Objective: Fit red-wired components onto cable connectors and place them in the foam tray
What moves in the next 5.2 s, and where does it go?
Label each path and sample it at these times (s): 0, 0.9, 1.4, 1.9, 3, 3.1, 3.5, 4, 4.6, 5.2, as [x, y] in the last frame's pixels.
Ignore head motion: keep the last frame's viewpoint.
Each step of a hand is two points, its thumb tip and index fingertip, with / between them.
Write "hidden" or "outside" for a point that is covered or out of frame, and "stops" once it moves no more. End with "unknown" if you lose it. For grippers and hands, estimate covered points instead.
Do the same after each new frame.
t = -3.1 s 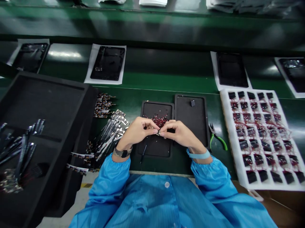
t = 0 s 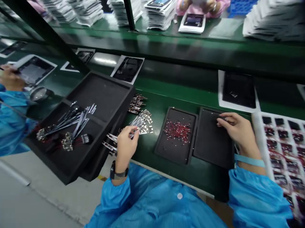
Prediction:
thin flex cable with connector board: [134, 131] [149, 137] [164, 127] [144, 138] [188, 115] [189, 114] [190, 116] [191, 122] stops
small black square component: [221, 120] [202, 127] [203, 129] hidden [189, 125] [188, 125] [188, 127] [187, 128] stops
left hand: [138, 131]/[138, 128] [149, 129]/[148, 126] [159, 136]/[157, 135] [141, 146]/[140, 144] [185, 125]/[187, 125] [184, 125]/[187, 126] [185, 126]/[187, 125] [185, 127]/[182, 122] stops
right hand: [216, 119]/[220, 117] [204, 126]/[201, 128] [207, 126]/[204, 130] unknown

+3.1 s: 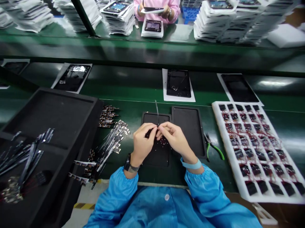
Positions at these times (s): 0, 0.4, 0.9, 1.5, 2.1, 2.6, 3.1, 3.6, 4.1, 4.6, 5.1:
thin flex cable with connector board: [157, 117] [159, 118] [161, 123] [163, 124] [163, 122] [164, 123] [164, 122] [155, 116] [155, 117] [154, 124] [161, 135]
tiny red-wired component: hidden hidden hidden hidden hidden hidden hidden [168, 147] [170, 142] [169, 147] [167, 136]
left hand: [155, 128]/[158, 129] [156, 129]/[158, 127] [157, 130]/[154, 126] [157, 130]/[154, 126] [157, 130]/[154, 127] [157, 131]/[153, 129] [157, 132]/[153, 129] [145, 126]/[141, 123] [145, 126]/[143, 123] [146, 127]/[145, 121] [165, 140]/[169, 136]
right hand: [159, 127]/[159, 130] [161, 131]/[161, 133] [160, 132]/[160, 136] [160, 133]/[160, 136] [159, 133]/[160, 137] [158, 135]/[158, 138] [157, 135]/[158, 138] [169, 149]/[168, 145] [173, 142]/[171, 142] [170, 148]/[171, 150] [168, 136]/[169, 137]

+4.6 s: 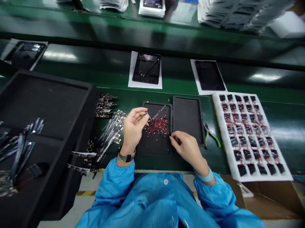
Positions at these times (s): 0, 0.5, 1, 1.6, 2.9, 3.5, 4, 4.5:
thin flex cable with connector board: [158, 113] [164, 125] [162, 124] [166, 128] [165, 130] [164, 131] [164, 133] [181, 102]
tiny red-wired component: [171, 136] [171, 125] [166, 121] [165, 125] [166, 130] [165, 130] [165, 131] hidden
left hand: [149, 116]/[147, 111] [169, 129]/[173, 126] [167, 125]/[167, 124] [171, 127]/[169, 130] [164, 128]/[168, 127] [162, 129]/[166, 129] [162, 130]/[166, 129] [181, 105]/[187, 95]
right hand: [172, 137]/[173, 139] [172, 125]/[173, 126] [168, 121]/[168, 121] [166, 126]/[164, 125] [168, 132]/[169, 135] [165, 132]/[166, 134] [165, 133]/[165, 134] [211, 107]/[207, 107]

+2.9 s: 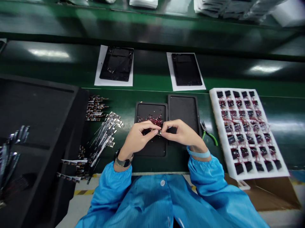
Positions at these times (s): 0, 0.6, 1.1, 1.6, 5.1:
thin flex cable with connector board: [159, 132] [158, 133] [158, 134] [172, 102] [119, 71]
large black foam tray holding cables: [28, 144] [28, 144] [28, 144] [28, 144] outside
left hand: [158, 130]/[162, 129] [156, 131]/[160, 131] [157, 132]/[161, 131] [173, 106]/[179, 95] unknown
right hand: [162, 134]/[163, 137] [159, 135]/[160, 136] [159, 135]/[159, 136] [206, 106]/[203, 106] [33, 166]/[42, 141]

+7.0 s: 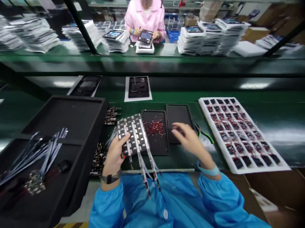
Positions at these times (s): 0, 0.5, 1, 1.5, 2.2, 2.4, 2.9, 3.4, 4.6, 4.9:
circuit board panel with ribbon cables: [135, 141] [145, 135] [142, 145] [140, 144] [138, 135] [125, 133] [118, 126] [120, 128] [123, 131] [123, 130]
green-handled cutting pliers: [202, 134] [205, 136] [207, 139] [206, 137] [180, 130] [155, 135] [140, 131] [140, 133] [144, 136] [144, 136]
left hand: [130, 134]/[130, 131] [143, 131]/[142, 128] [139, 140]/[137, 136] [137, 142]/[135, 138] [136, 131]/[136, 130] [122, 130]/[121, 127] [114, 125]/[113, 121] [118, 128]/[115, 123] [123, 131]/[119, 127] [123, 131]/[120, 127]
right hand: [175, 132]/[174, 126] [204, 145]/[203, 138] [204, 141]/[209, 141] [209, 143]/[210, 136] [186, 123]/[178, 123] [159, 130]/[152, 132] [145, 130]/[141, 128] [145, 134]/[140, 133] [147, 138]/[142, 136] [147, 138]/[142, 136]

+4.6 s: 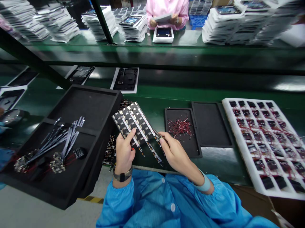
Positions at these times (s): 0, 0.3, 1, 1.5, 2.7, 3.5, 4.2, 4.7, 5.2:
circuit board panel with ribbon cables: [135, 127] [136, 127] [138, 129] [140, 129] [140, 130] [145, 131] [144, 134] stops
left hand: [136, 128]/[132, 123] [136, 128]/[132, 123] [138, 128]/[134, 124] [139, 129]/[136, 124] [141, 131]/[138, 125] [143, 132]/[141, 127] [145, 136]/[142, 130] [140, 132]/[140, 131] [137, 130]/[138, 130]

